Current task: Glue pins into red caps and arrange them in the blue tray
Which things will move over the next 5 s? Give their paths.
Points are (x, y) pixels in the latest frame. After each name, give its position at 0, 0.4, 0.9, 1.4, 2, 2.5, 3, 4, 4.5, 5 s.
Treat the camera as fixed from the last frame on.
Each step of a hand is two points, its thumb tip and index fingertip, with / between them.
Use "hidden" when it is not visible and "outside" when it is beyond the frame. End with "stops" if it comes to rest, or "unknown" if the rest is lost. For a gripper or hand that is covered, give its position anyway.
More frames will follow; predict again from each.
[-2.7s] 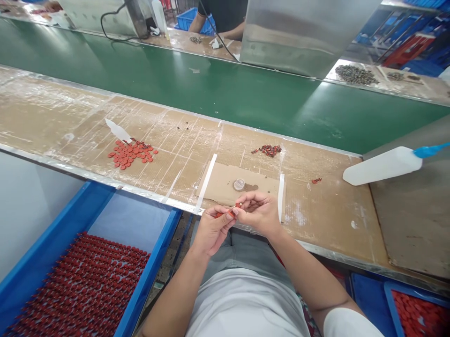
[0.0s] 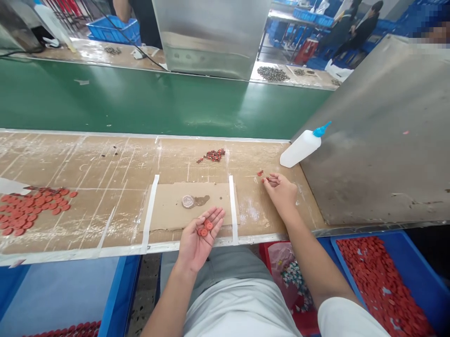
round red cap: (209, 226) (207, 226) (205, 226) (206, 226) (196, 228) (180, 223) (170, 225) (165, 219) (171, 223) (172, 222)
small red pin: hidden hidden hidden hidden hidden hidden (198, 161) (197, 181) (186, 194) (182, 198)
handful of red caps: (203, 231) (201, 232) (198, 235) (194, 241) hidden hidden hidden hidden hidden hidden
left hand: (206, 218)/(214, 208) (203, 218)/(213, 207) (197, 217)/(210, 205) (193, 220)/(209, 215) (194, 226)/(200, 218) (174, 226)/(177, 218) (166, 230)/(168, 221) (162, 224)/(162, 215) (169, 227)/(170, 219) (170, 227)/(170, 219)
right hand: (266, 180)/(269, 175) (264, 179)/(269, 174) (212, 236)/(210, 223) (211, 233)/(207, 216) (203, 230)/(192, 213) (198, 160)/(202, 162) (195, 167)/(196, 160) (196, 184)/(198, 178) (188, 197)/(185, 192) (186, 201)/(181, 197)

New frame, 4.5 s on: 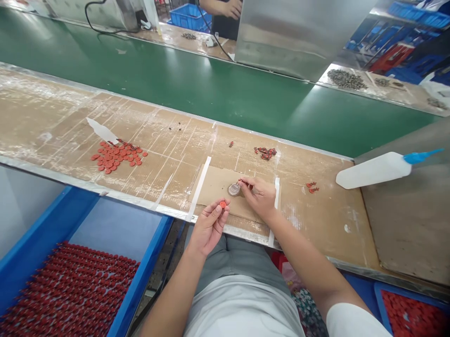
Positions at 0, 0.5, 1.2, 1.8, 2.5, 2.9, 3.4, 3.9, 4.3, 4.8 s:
small red pin: (240, 183) (237, 184) (238, 185) (245, 193) (231, 205) (230, 204) (229, 206) (228, 207) (231, 207) (233, 206)
right hand: (242, 185)/(240, 180) (239, 189)/(236, 184) (239, 188)/(238, 183) (245, 198)/(247, 190) (232, 212)/(234, 203) (231, 212)/(232, 203) (230, 214)/(231, 205) (229, 215)/(230, 206) (230, 214)/(232, 207) (232, 211)/(233, 205)

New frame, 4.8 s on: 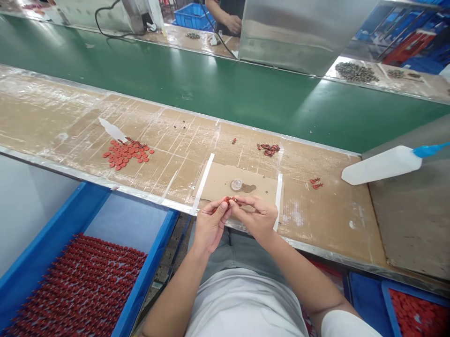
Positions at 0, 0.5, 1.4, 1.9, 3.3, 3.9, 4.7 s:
round red cap: (228, 199) (231, 203) (236, 202) (237, 202) (242, 202) (322, 195) (320, 192)
small red pin: (234, 199) (239, 202) (243, 202) (245, 201) (250, 201) (328, 196) (324, 191)
left hand: (226, 204)/(226, 200) (232, 209)/(230, 202) (236, 208)/(235, 203) (238, 208)/(235, 202) (240, 210)/(239, 200) (226, 201)/(237, 197) (225, 197)/(242, 192)
right hand: (233, 204)/(234, 198) (236, 205)/(240, 201) (240, 205)/(244, 201) (242, 205)/(246, 199) (247, 204)/(251, 199) (323, 196)/(328, 192) (306, 203)/(309, 197)

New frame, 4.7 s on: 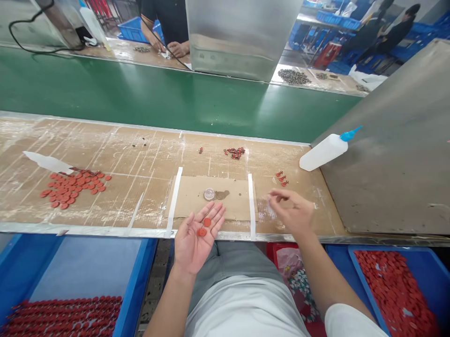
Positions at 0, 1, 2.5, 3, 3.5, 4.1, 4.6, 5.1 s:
round red cap: (207, 222) (216, 226) (180, 223) (179, 228) (185, 226) (189, 225) (189, 223) (189, 217)
small red pin: (201, 150) (201, 150) (205, 153) (214, 162) (219, 182) (207, 189) (206, 192) (214, 186)
left hand: (195, 212)/(213, 202) (213, 225)/(219, 217) (176, 226)/(177, 219) (175, 232)/(177, 223) (183, 231)/(182, 222) (187, 230)/(187, 220) (187, 228)/(187, 220) (187, 221)/(187, 213)
right hand: (271, 198)/(273, 192) (223, 230)/(216, 215) (207, 160)/(205, 159) (210, 164)/(212, 161) (220, 180)/(219, 175) (210, 192)/(208, 188) (209, 194)/(205, 190) (217, 186)/(219, 182)

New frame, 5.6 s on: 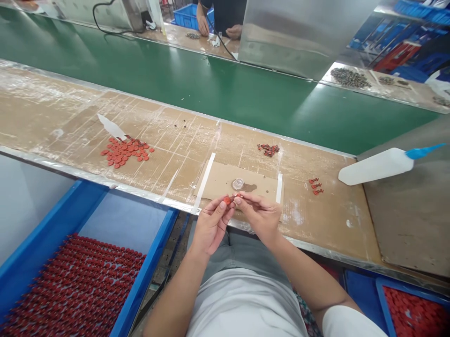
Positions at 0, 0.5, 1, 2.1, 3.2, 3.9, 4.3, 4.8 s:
round red cap: (227, 200) (222, 200) (221, 200) (226, 201) (240, 202) (242, 201) (242, 206) (245, 207)
small red pin: (238, 197) (231, 198) (229, 199) (232, 201) (247, 202) (249, 199) (247, 202) (250, 204)
left hand: (225, 203)/(226, 196) (221, 203)/(222, 197) (220, 203)/(220, 197) (225, 207)/(224, 199) (241, 211)/(238, 202) (242, 209)/(236, 199) (238, 209)/(235, 204) (241, 212)/(237, 206)
right hand: (236, 203)/(240, 194) (231, 207)/(235, 197) (230, 207)/(232, 198) (231, 209)/(233, 201) (243, 208)/(249, 202) (245, 204)/(250, 197) (243, 209)/(247, 196) (246, 212)/(249, 200)

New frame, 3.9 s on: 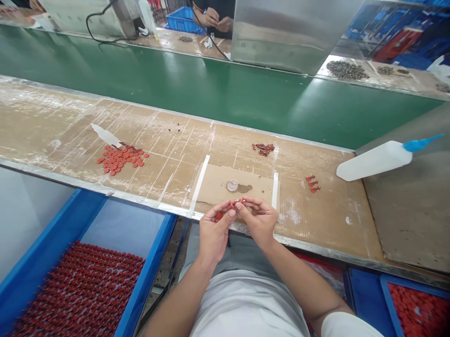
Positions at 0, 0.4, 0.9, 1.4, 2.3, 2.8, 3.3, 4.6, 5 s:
round red cap: (233, 204) (232, 209) (236, 210) (291, 195) (316, 194) (316, 194) (316, 194) (316, 194) hidden
small red pin: (240, 201) (239, 204) (242, 206) (297, 195) (320, 193) (320, 193) (320, 193) (320, 193) hidden
round red cap: hidden hidden hidden (233, 218) (239, 216) (235, 217) (238, 217) (204, 206) (204, 206)
handful of red caps: (219, 215) (222, 218) (226, 222) (229, 225) (233, 224) (228, 229) hidden hidden hidden
left hand: (234, 212)/(229, 201) (230, 211)/(228, 206) (233, 214)/(230, 208) (227, 204)/(242, 202) (229, 203)/(247, 198) (225, 205)/(245, 203) (238, 221)/(241, 211) (200, 207)/(201, 200) (200, 208)/(202, 201)
right hand: (237, 206)/(243, 198) (235, 211)/(240, 197) (238, 214)/(242, 202) (293, 199)/(300, 193) (295, 211)/(300, 204) (232, 233)/(229, 224) (241, 220)/(242, 214) (248, 151)/(247, 151) (244, 155)/(244, 152)

